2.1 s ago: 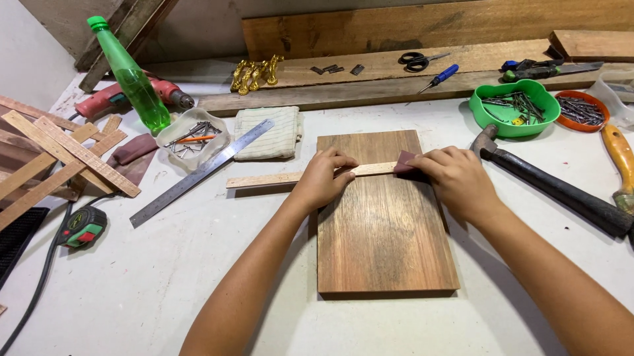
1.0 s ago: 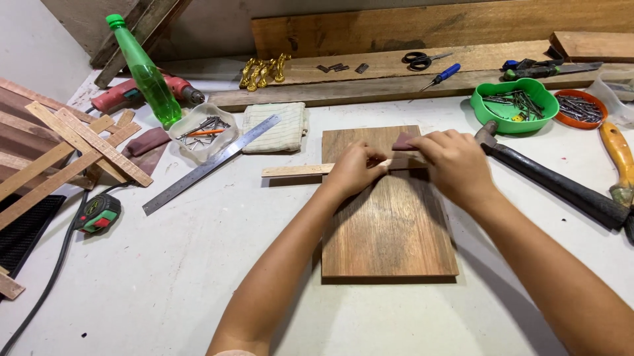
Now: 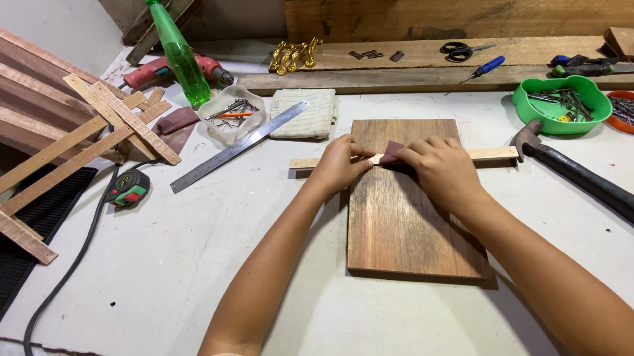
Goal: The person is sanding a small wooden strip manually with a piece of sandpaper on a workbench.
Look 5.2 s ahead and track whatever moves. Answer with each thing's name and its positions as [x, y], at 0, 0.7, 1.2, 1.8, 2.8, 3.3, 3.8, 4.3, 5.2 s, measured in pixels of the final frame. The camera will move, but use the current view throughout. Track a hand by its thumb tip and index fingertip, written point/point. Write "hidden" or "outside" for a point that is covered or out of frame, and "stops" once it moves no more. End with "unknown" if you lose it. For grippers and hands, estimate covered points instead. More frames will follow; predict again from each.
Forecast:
thin wooden strip with pinkish face: [403, 158] [397, 149] [442, 158] [454, 156] [449, 158] [456, 159] [480, 164] [488, 162] [497, 168]
folded maroon sandpaper: [393, 154] [443, 133] [418, 144] [385, 158] [430, 155] [386, 153] [425, 154] [384, 159] [394, 166]
left hand: [371, 166]/[373, 152] [368, 157]/[370, 147] [405, 163]/[407, 150] [373, 165]/[374, 151] [373, 166]/[376, 154] [373, 168]/[378, 155] [365, 168]/[367, 160] [375, 170]/[373, 159] [375, 169]/[375, 162]
right hand: [408, 164]/[399, 149] [464, 146]/[455, 133] [440, 156]/[428, 142] [403, 168]/[393, 156] [443, 168]/[433, 156] [406, 164]/[394, 153] [443, 168]/[430, 152] [403, 169]/[390, 157] [417, 176]/[399, 164]

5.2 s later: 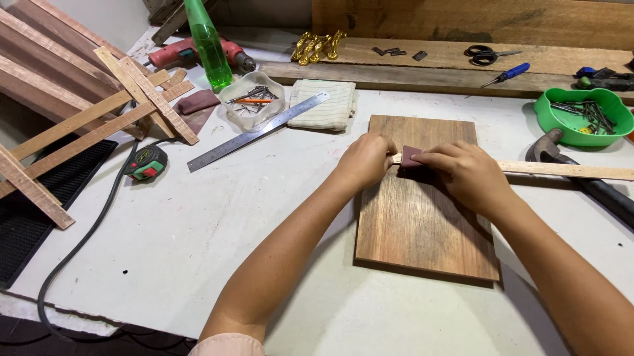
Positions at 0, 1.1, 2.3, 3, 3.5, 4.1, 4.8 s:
thin wooden strip with pinkish face: [515, 168] [495, 167] [497, 169] [505, 171] [451, 167] [406, 162] [417, 159]
folded maroon sandpaper: [412, 158] [405, 158] [410, 155] [466, 163] [432, 157] [412, 160] [411, 155]
left hand: [391, 160]/[392, 154] [378, 164]/[373, 151] [377, 164]/[374, 154] [398, 167]/[415, 157] [397, 168]/[398, 155] [360, 165]/[361, 155] [361, 162]/[362, 151]
right hand: [434, 170]/[417, 156] [423, 169]/[409, 157] [423, 170]/[412, 155] [482, 179]/[469, 164] [447, 172]/[438, 155] [429, 174]/[415, 160] [425, 168]/[413, 159]

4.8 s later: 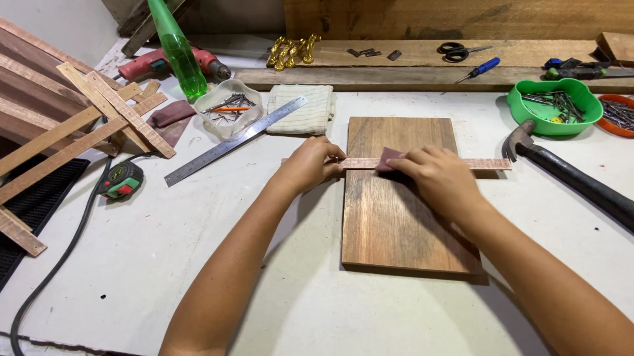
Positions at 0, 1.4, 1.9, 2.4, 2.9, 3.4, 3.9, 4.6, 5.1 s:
thin wooden strip with pinkish face: [396, 164] [352, 166] [352, 164] [344, 163] [339, 173] [341, 169] [348, 169] [353, 168] [353, 168]
folded maroon sandpaper: [390, 160] [417, 163] [386, 162] [427, 163] [447, 157] [435, 159] [425, 161] [417, 160] [306, 140]
left hand: [342, 170]/[341, 159] [366, 168]/[364, 157] [365, 167]/[366, 156] [403, 174]/[403, 162] [404, 167]/[405, 157] [406, 167]/[406, 158] [410, 166]/[411, 155] [409, 178]/[428, 140] [277, 150]/[275, 143]
right hand: [404, 173]/[392, 164] [428, 177]/[417, 161] [404, 175]/[391, 161] [445, 179]/[435, 164] [465, 169]/[453, 158] [448, 174]/[440, 160] [442, 173]/[431, 159] [438, 170]/[425, 158] [300, 149]/[297, 121]

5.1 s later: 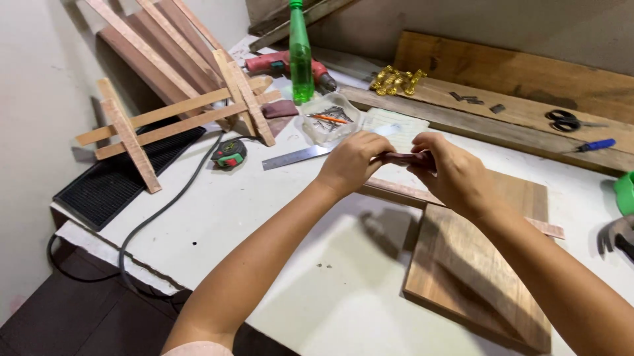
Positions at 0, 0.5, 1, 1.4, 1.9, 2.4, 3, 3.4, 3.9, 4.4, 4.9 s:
thin wooden strip with pinkish face: [441, 201] [441, 201] [441, 201] [441, 201] [441, 203] [448, 205] [463, 215] [492, 196] [496, 177] [503, 175] [503, 175]
folded maroon sandpaper: [404, 158] [296, 129] [286, 141] [289, 143] stops
left hand: [388, 160]/[389, 153] [270, 125]/[272, 119] [276, 135]/[265, 125] [311, 146]/[306, 134] [419, 201]/[423, 186] [452, 203]/[455, 196] [469, 212]/[470, 207] [493, 202]/[503, 186] [491, 173]/[500, 163] [502, 186]/[519, 151] [611, 241]/[624, 206]
right hand: [413, 165]/[421, 140] [291, 126]/[292, 112] [286, 129]/[283, 120] [317, 144]/[308, 127] [447, 197]/[446, 179] [518, 229]/[518, 217] [515, 238]/[519, 216] [529, 213]/[525, 193] [525, 192]/[524, 170] [532, 199]/[552, 166] outside

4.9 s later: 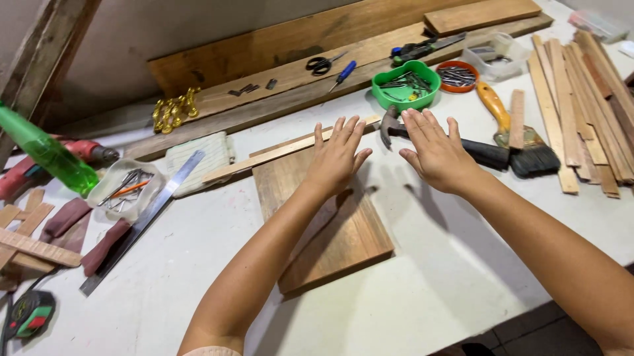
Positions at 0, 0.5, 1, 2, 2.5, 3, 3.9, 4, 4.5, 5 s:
thin pale wooden strip: hidden hidden hidden hidden hidden hidden hidden hidden [573, 104] [572, 86]
thin light wooden strip: [550, 119] [550, 119] [550, 119] [579, 115] [579, 102] [562, 110] [551, 100] [550, 106] [550, 114] [550, 114]
thin orange-brown wooden strip: hidden hidden hidden hidden hidden [591, 114] [587, 112] [587, 112] [587, 121] [581, 129]
left hand: [370, 151]/[362, 122] [532, 133]/[537, 104] [558, 129]/[558, 127] [576, 127]/[555, 91] [565, 118]/[541, 98] [579, 118]/[557, 99] [552, 110]/[540, 92] [552, 114]/[541, 92] [568, 128]/[555, 96] [583, 112]/[561, 123]
right hand: [401, 152]/[406, 114] [546, 140]/[568, 102] [560, 142]/[575, 109] [585, 130]/[590, 110] [594, 118]/[607, 99] [593, 127]/[592, 117] [600, 137]/[597, 114] [598, 136]/[598, 113] [598, 131]/[594, 111] [591, 130]/[588, 104]

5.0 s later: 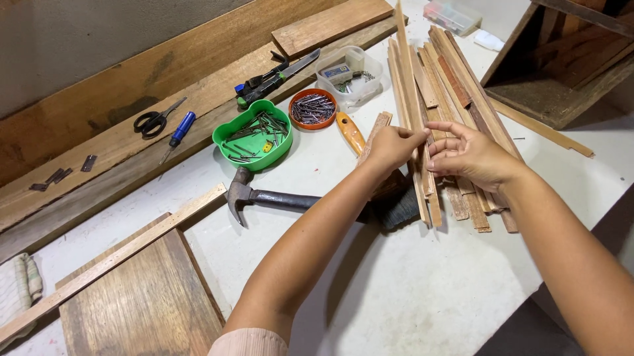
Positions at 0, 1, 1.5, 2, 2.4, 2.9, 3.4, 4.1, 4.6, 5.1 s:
thin pale wooden strip: [413, 104] [417, 90] [400, 90] [265, 190] [174, 271] [155, 286] [150, 295] [73, 346] stops
thin orange-brown wooden strip: [426, 158] [421, 147] [386, 146] [386, 146] hidden hidden hidden hidden hidden hidden
left hand: [428, 133]/[415, 142] [406, 130]/[402, 125] [343, 179]/[325, 175] [162, 310]/[159, 291] outside outside outside outside outside outside
right hand: [430, 165]/[426, 129] [418, 152]/[433, 112] [338, 170]/[327, 154] [168, 301]/[156, 290] outside outside outside outside outside outside

